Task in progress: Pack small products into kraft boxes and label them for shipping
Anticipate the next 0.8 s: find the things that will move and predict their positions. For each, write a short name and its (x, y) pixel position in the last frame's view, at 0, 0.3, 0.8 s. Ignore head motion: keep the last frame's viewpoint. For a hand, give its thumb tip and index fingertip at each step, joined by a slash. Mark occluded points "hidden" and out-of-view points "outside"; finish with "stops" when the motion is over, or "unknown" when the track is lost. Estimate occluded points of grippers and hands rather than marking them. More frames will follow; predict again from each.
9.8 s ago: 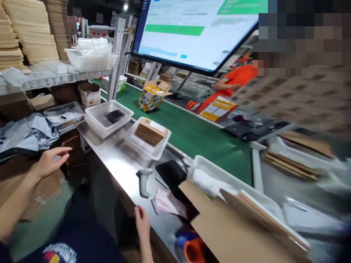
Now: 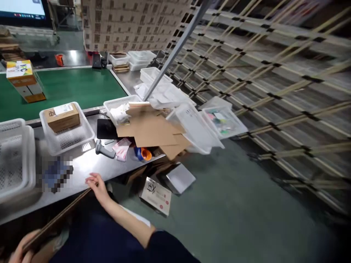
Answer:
small kraft cardboard box: (58, 220) (99, 177) (96, 180)
left hand: (47, 224)/(46, 209) (77, 181)/(64, 179) (78, 184)/(85, 173)
right hand: (89, 182)/(89, 177) (119, 166)/(121, 159) (114, 165)/(107, 165)

